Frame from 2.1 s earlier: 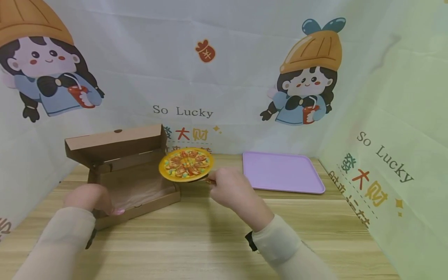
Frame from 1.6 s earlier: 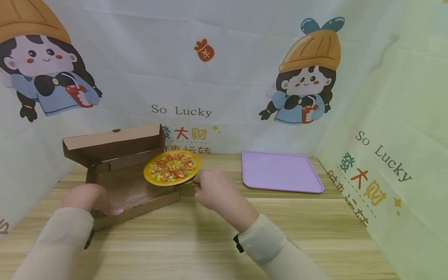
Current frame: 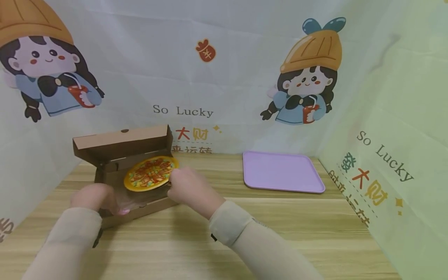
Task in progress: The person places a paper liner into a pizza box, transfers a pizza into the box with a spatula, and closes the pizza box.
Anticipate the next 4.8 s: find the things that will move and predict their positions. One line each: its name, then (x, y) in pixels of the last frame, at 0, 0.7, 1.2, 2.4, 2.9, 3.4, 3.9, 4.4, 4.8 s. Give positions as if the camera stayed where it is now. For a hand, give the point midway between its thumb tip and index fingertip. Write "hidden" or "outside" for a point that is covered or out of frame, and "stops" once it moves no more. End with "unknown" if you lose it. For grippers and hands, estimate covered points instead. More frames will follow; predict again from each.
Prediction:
toy pizza with yellow crust: (150, 173) (142, 175) (142, 177) (143, 175) (140, 177) (140, 183) stops
metal spatula with wooden handle: hidden hidden hidden hidden hidden (166, 162) (160, 173) (163, 171) (161, 170)
right hand: (176, 187) (165, 186) (164, 187) (171, 182) (179, 175) (183, 172) (179, 180) (180, 178) (180, 187)

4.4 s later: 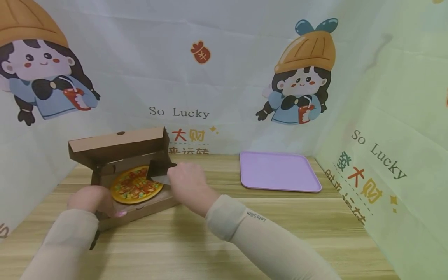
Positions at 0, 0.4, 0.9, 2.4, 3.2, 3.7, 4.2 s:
metal spatula with wooden handle: (160, 173) (158, 171) (160, 179) (199, 180) (223, 171) (236, 167) (250, 170)
right hand: (177, 179) (177, 188) (181, 193) (214, 196) (231, 187) (242, 184) (253, 184)

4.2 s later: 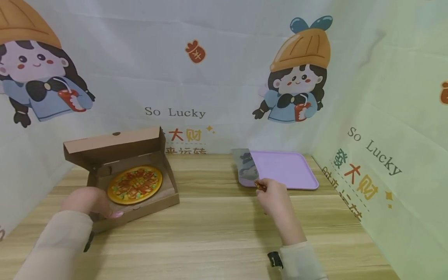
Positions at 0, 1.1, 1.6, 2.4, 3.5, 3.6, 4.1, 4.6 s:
metal spatula with wooden handle: (247, 169) (262, 166) (264, 168) (269, 170) (277, 173) (279, 173) (285, 172) (287, 173)
right hand: (250, 183) (263, 181) (266, 182) (270, 185) (276, 188) (277, 188) (285, 190) (288, 191)

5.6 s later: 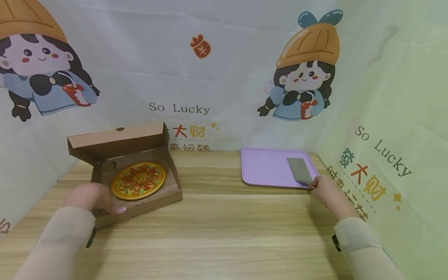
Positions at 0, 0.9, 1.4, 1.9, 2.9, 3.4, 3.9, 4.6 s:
toy pizza with yellow crust: (139, 180) (141, 182) (145, 183) (149, 185) (162, 188) (168, 190) (177, 191) (193, 194)
cardboard pizza box: (130, 174) (133, 176) (138, 178) (143, 179) (157, 182) (165, 184) (175, 186) (191, 188)
left hand: (117, 200) (121, 201) (124, 203) (128, 204) (141, 208) (148, 210) (155, 212) (168, 214)
right hand: (303, 187) (304, 187) (266, 186) (216, 187) (198, 205) (204, 207) (212, 210) (229, 221)

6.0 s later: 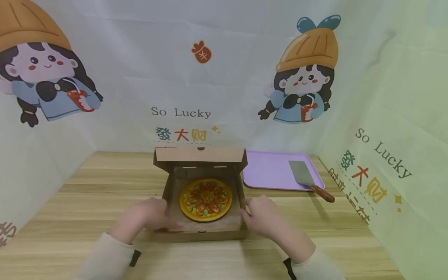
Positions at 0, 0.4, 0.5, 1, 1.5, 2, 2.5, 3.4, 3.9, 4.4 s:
left hand: (174, 211) (161, 160) (159, 148) (163, 150) (165, 167) (167, 192) (169, 206) (170, 211) (176, 214) (181, 223)
right hand: (236, 204) (242, 157) (241, 152) (236, 156) (236, 167) (234, 188) (233, 203) (232, 211) (229, 216) (226, 223)

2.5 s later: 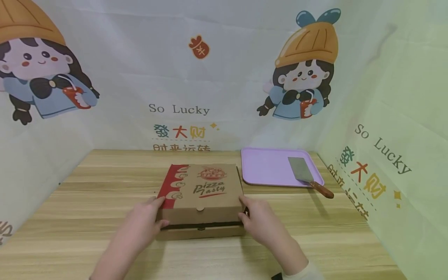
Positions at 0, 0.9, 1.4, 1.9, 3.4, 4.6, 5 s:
cardboard pizza box: (201, 199) (201, 199) (201, 200) (201, 200) (201, 199) (202, 184) (202, 181)
left hand: (167, 204) (168, 209) (174, 212) (180, 221) (179, 224) (183, 209) (184, 205)
right hand: (233, 201) (231, 208) (228, 213) (225, 220) (225, 224) (224, 203) (223, 199)

